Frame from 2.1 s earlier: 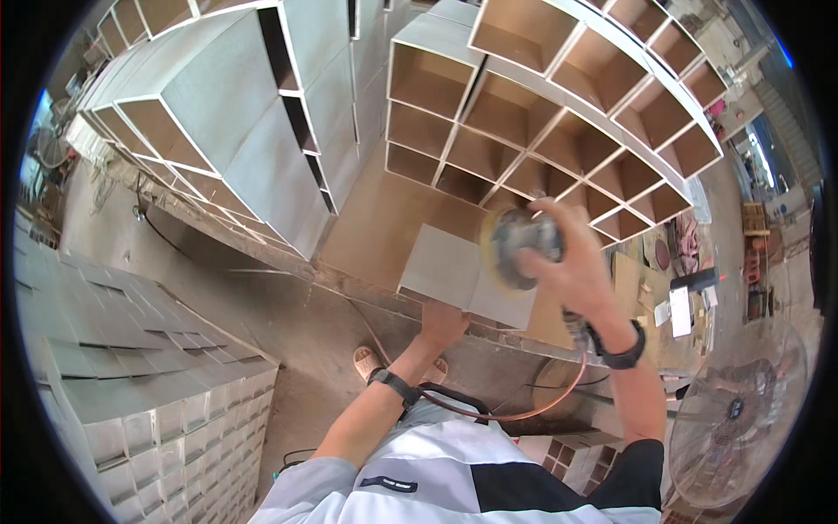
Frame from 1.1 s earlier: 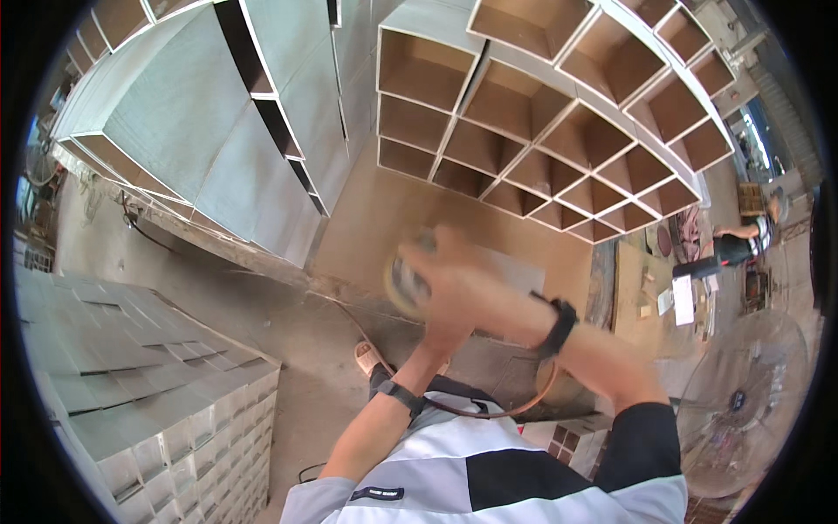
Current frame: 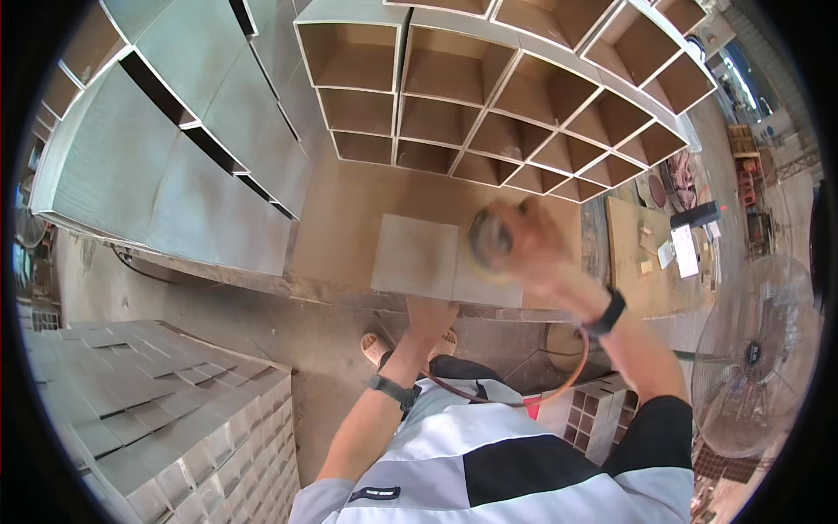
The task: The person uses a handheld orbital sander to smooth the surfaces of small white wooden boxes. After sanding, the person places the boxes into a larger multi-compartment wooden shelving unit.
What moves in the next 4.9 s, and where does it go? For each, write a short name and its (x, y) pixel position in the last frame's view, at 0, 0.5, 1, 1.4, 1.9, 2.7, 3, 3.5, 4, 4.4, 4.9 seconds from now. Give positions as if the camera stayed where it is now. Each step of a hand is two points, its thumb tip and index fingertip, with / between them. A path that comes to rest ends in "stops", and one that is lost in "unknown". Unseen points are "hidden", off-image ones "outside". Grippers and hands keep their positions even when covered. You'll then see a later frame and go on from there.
handheld orbital sander: (495, 238) (482, 293) (509, 237) (563, 230) (592, 310) (410, 264) (412, 222) (407, 216) (454, 280) (479, 268) (477, 292)
pair of small white wooden boxes: (449, 261) (448, 263) (446, 262) (445, 258) (454, 242) (444, 258) (442, 270) (442, 265) (437, 251) stops
left hand: (451, 294)/(449, 268) (455, 292)/(452, 261) (444, 291)/(448, 268) (445, 293)/(448, 275) (442, 275)/(438, 270) (422, 268)/(443, 248) (427, 269)/(447, 253) (421, 273)/(437, 255) (426, 277)/(441, 256) (419, 272)/(437, 254) (420, 267)/(439, 249)
right hand: (492, 253)/(495, 210) (487, 308)/(479, 272) (504, 258)/(505, 219) (566, 225)/(579, 198) (596, 315)/(615, 299) (420, 269)/(412, 223) (420, 227)/(414, 184) (417, 234)/(410, 192) (467, 289)/(461, 250) (488, 280)/(486, 240) (481, 309)/(479, 269)

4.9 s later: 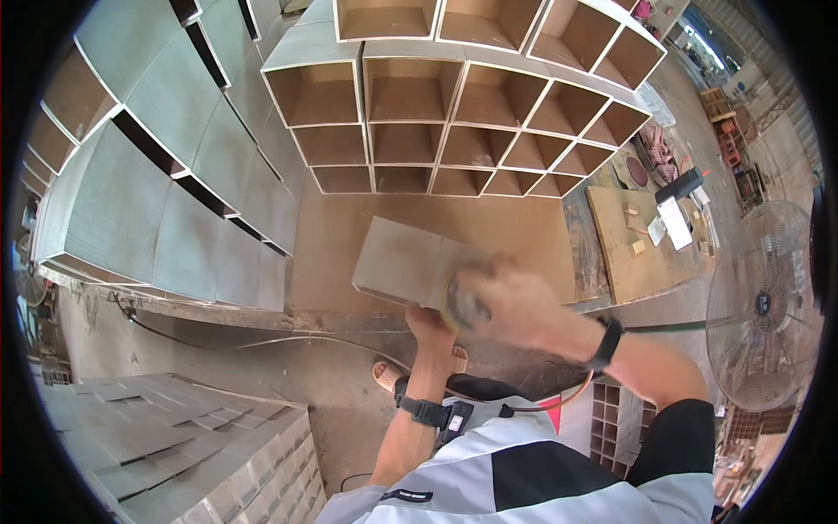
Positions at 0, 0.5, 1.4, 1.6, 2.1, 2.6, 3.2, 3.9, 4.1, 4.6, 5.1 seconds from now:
handheld orbital sander: (467, 296) (602, 236) (623, 212) (609, 216) (595, 227) (595, 262) (588, 260) (651, 255) (647, 253) (636, 231) (477, 247)
pair of small white wooden boxes: (426, 266) (419, 264) (346, 375) (257, 461) hidden hidden (35, 200) hidden hidden hidden hidden
small white wooden box: (386, 17) (386, 17) (386, 17) (386, 17) (386, 17) (386, 17) (386, 17) (339, 6) (335, 1) (367, 275) (416, 268)
small white wooden box: (488, 21) (488, 21) (488, 21) (488, 21) (488, 21) (488, 21) (488, 21) (454, 5) (456, 0) (452, 275) (492, 271)
left hand: (412, 284)/(428, 264) (411, 281)/(423, 263) (355, 411)/(338, 393) (248, 479)/(233, 458) unknown
right hand: (475, 311)/(465, 274) (610, 236)/(630, 206) (612, 223)/(588, 205) (587, 223)/(560, 205) (604, 248)/(583, 222) (607, 292)/(591, 261) (612, 281)/(585, 256) (666, 265)/(653, 251) (662, 265)/(650, 251) (667, 234)/(650, 209) (487, 259)/(480, 206)

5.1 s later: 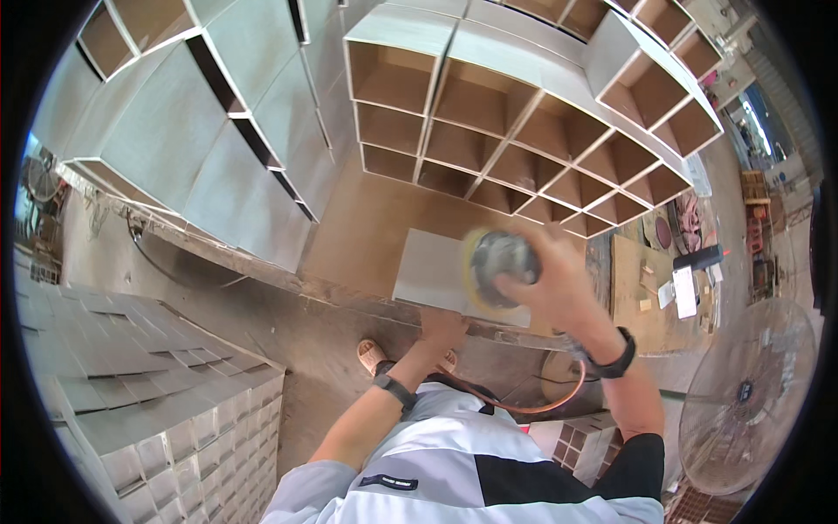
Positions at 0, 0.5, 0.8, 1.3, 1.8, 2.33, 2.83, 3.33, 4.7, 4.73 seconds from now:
handheld orbital sander: (501, 267) (436, 233) (428, 231) (505, 267) (482, 309) (495, 293) (521, 266) (571, 255) (416, 276) (416, 267)
small white wooden box: (432, 269) (437, 277) (438, 277) (435, 277) (424, 280) (422, 278) (433, 274) (425, 268) (496, 294) (499, 290)
small white wooden box: (503, 291) (511, 293) (508, 295) (505, 298) (496, 292) (490, 292) (494, 291) (493, 287) (417, 260) (415, 260)
left hand: (468, 309)/(461, 284) (473, 321)/(468, 289) (471, 320)/(468, 291) (467, 320)/(460, 292) (462, 321)/(455, 292) (458, 329)/(454, 321) (467, 314)/(463, 301) (459, 309)/(455, 291) (433, 295)/(453, 277) (433, 296)/(451, 278)
right hand: (507, 280)/(515, 229) (436, 252)/(434, 219) (421, 253)/(418, 221) (505, 283)/(512, 241) (499, 299)/(505, 262) (511, 309)/(513, 270) (515, 298)/(519, 260) (577, 259)/(591, 226) (428, 283)/(423, 244) (427, 275)/(423, 238)

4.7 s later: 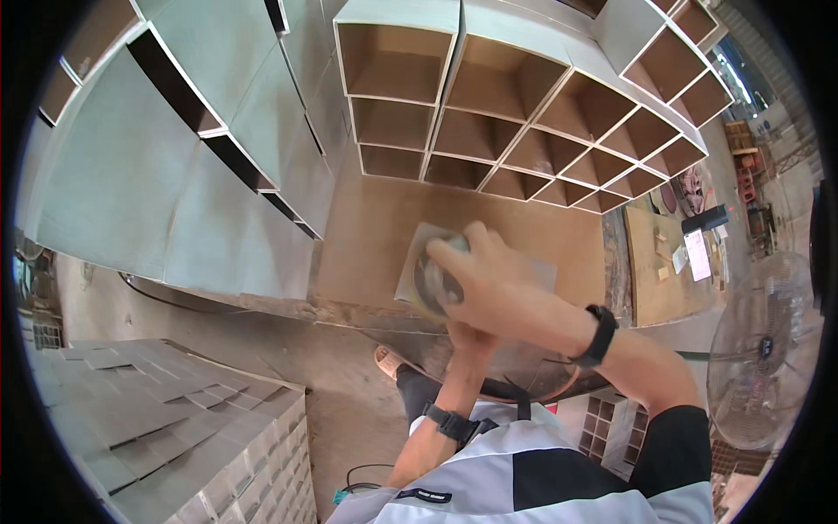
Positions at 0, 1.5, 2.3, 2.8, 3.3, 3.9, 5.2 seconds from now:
handheld orbital sander: (440, 274) (512, 303) (528, 255) (502, 295) (575, 225) (652, 292) (632, 292)
small white wooden box: (524, 282) (514, 279) (510, 291) (506, 282) (506, 281) (491, 281) (491, 257)
small white wooden box: (429, 262) (438, 268) (436, 267) (429, 265) (431, 260) (415, 254) (401, 253)
left hand: (454, 298)/(471, 275) (455, 295)/(464, 278) (448, 293)/(465, 274) (449, 294)/(463, 275) (449, 288)/(472, 277) (440, 292)/(435, 290) (525, 289)/(513, 274)
right hand: (454, 281)/(443, 241) (523, 319)/(520, 276) (525, 301)/(518, 261) (529, 307)/(519, 279) (577, 224)/(585, 193) (664, 306)/(652, 290) (642, 307)/(630, 290)

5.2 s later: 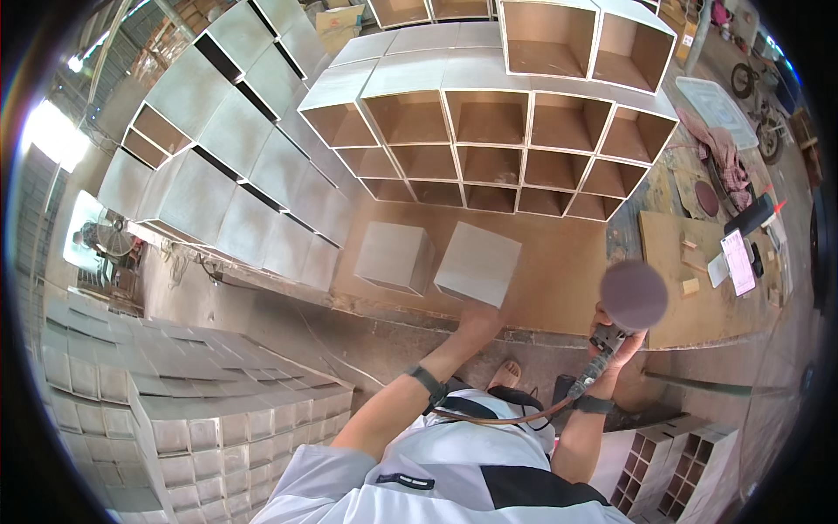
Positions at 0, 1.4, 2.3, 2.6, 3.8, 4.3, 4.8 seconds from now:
handheld orbital sander: (630, 303) (507, 243) (430, 234) (450, 232) (537, 237) (632, 326) (595, 268)
small white wooden box: (478, 265) (518, 279) (529, 290) (526, 289) (515, 282) (499, 276) (444, 259)
small white wooden box: (394, 258) (454, 271) (459, 277) (458, 274) (446, 273) (431, 265) (498, 291)
left hand: (509, 296)/(502, 281) (489, 310)/(482, 294) (500, 314)/(494, 287) (493, 312)/(485, 288) (482, 312)/(475, 298) (473, 301)/(473, 296) (462, 301)/(474, 290)
right hand: (640, 320)/(629, 301) (510, 246)/(516, 202) (429, 247)/(424, 219) (449, 250)/(448, 223) (538, 239)/(548, 213) (645, 323)/(660, 311) (594, 272)/(614, 235)

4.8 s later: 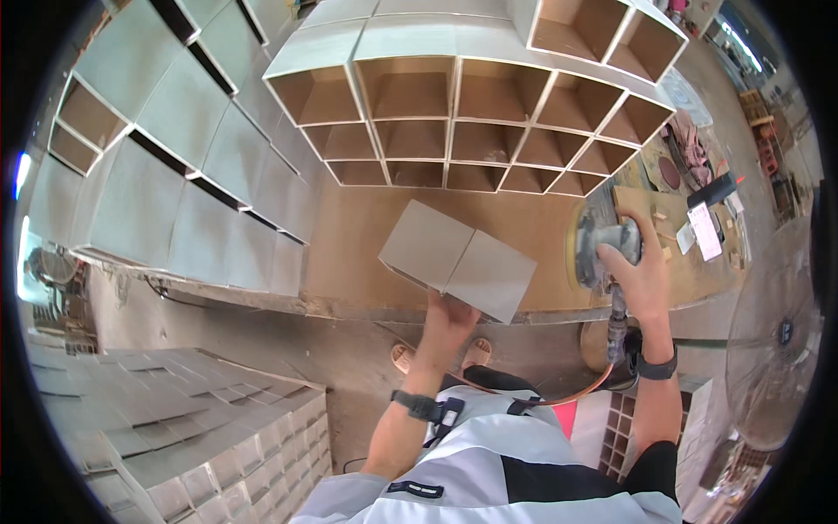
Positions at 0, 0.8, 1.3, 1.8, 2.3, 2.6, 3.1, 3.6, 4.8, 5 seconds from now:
handheld orbital sander: (605, 248) (434, 207) (395, 268) (495, 236) (472, 302) (465, 305) (529, 234) (684, 263) (636, 231) (632, 232)
small white wooden box: (426, 245) (443, 255) (435, 237) (437, 248) (436, 248) (431, 246) (425, 242) (420, 239) (41, 208) (38, 212)
small white wooden box: (491, 275) (511, 283) (507, 268) (501, 285) (505, 276) (502, 271) (489, 275) (478, 263) (82, 168) (84, 168)
left hand: (453, 289)/(461, 276) (473, 298)/(472, 273) (468, 281)/(468, 265) (465, 295)/(466, 276) (463, 294)/(462, 276) (462, 292)/(460, 275) (453, 291)/(455, 281) (444, 294)/(439, 290) (71, 202)/(72, 192) (54, 215)/(49, 212)
right hand: (606, 252)/(619, 215) (434, 227)/(430, 190) (421, 256)/(414, 224) (487, 263)/(488, 225) (486, 303)/(488, 265) (480, 297)/(480, 268) (532, 245)/(541, 214) (697, 276)/(688, 258) (650, 247)/(634, 223) (645, 256)/(624, 232)

